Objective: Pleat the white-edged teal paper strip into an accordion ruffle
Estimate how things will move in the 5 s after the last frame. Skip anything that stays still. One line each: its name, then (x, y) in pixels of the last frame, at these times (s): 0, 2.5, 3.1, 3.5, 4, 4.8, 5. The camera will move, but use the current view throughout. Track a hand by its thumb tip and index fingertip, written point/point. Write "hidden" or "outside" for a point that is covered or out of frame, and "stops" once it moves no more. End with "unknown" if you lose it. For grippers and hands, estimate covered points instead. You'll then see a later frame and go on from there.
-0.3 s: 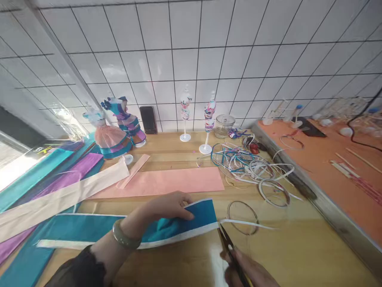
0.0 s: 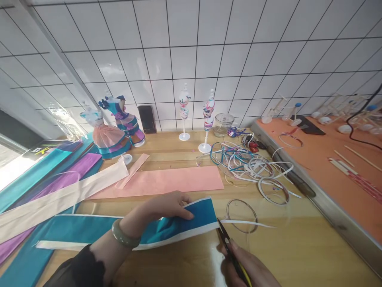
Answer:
white-edged teal paper strip: (146, 232) (165, 226) (209, 213) (219, 188) (197, 171) (166, 182) (171, 182)
black and yellow thread snips: hidden hidden (320, 176) (364, 81) (265, 7) (146, 83) (148, 92)
left hand: (193, 219)/(194, 216) (219, 209)/(211, 214) (206, 237)/(210, 221) (194, 247)/(203, 223) (182, 263)/(196, 213) (182, 218)/(186, 209) (181, 217)/(185, 207)

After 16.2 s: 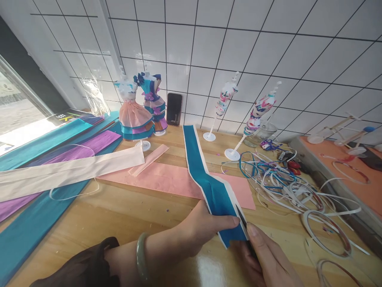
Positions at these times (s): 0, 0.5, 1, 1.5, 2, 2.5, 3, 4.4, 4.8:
white-edged teal paper strip: (208, 185) (208, 186) (208, 186) (210, 190) (211, 190) (211, 190) (210, 190) (214, 195) (216, 202)
black and yellow thread snips: (246, 229) (245, 227) (245, 228) (245, 227) (245, 226) (244, 225) (243, 225) (242, 222) (240, 221)
left hand: (244, 223)/(239, 213) (245, 224)/(239, 214) (236, 209)/(232, 205) (245, 221)/(239, 211) (244, 221)/(239, 209) (242, 215)/(237, 210) (238, 210)/(235, 201) (242, 221)/(240, 216) (218, 186)/(228, 195)

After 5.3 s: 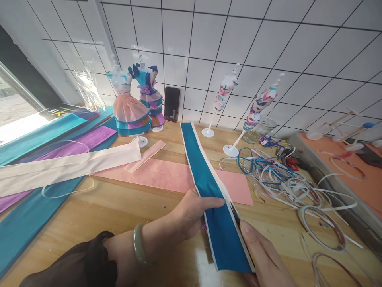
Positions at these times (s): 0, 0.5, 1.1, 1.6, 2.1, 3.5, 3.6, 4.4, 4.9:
white-edged teal paper strip: (210, 191) (212, 195) (214, 197) (214, 197) (214, 197) (213, 196) (214, 198) stops
left hand: (229, 203)/(227, 192) (238, 210)/(232, 195) (238, 217)/(233, 201) (238, 217)/(235, 201) (238, 217)/(234, 205) (233, 209)/(231, 196) (236, 213)/(234, 195) (236, 213)/(234, 199) (239, 213)/(234, 202)
right hand: (243, 224)/(234, 223) (243, 219)/(227, 216) (243, 219)/(231, 219) (242, 217)/(228, 217) (242, 219)/(230, 219) unknown

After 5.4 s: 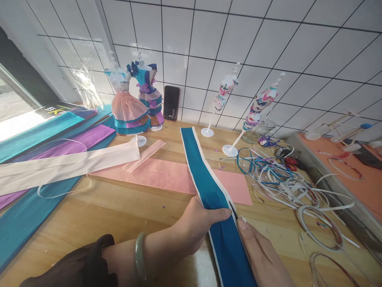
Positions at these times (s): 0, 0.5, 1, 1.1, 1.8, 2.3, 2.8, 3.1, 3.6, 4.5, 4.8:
white-edged teal paper strip: (214, 199) (214, 206) (213, 198) (215, 200) (215, 202) (216, 202) (216, 202) (216, 209) (217, 214) (217, 204) (217, 204)
left hand: (236, 213)/(232, 202) (225, 197)/(225, 194) (234, 210)/(231, 194) (235, 212)/(232, 198) (237, 214)/(234, 205) (237, 215)/(234, 205) (237, 215)/(234, 207) (221, 192)/(226, 193) (230, 205)/(228, 192) (235, 214)/(232, 203) (236, 214)/(233, 203)
right hand: (238, 217)/(225, 216) (236, 220)/(225, 219) (244, 222)/(234, 223) (245, 221)/(234, 222) (244, 222)/(234, 221) (243, 218)/(228, 218) (240, 217)/(227, 218) (240, 217)/(230, 219) (241, 222)/(228, 220) (243, 219)/(234, 220) (243, 219)/(234, 220)

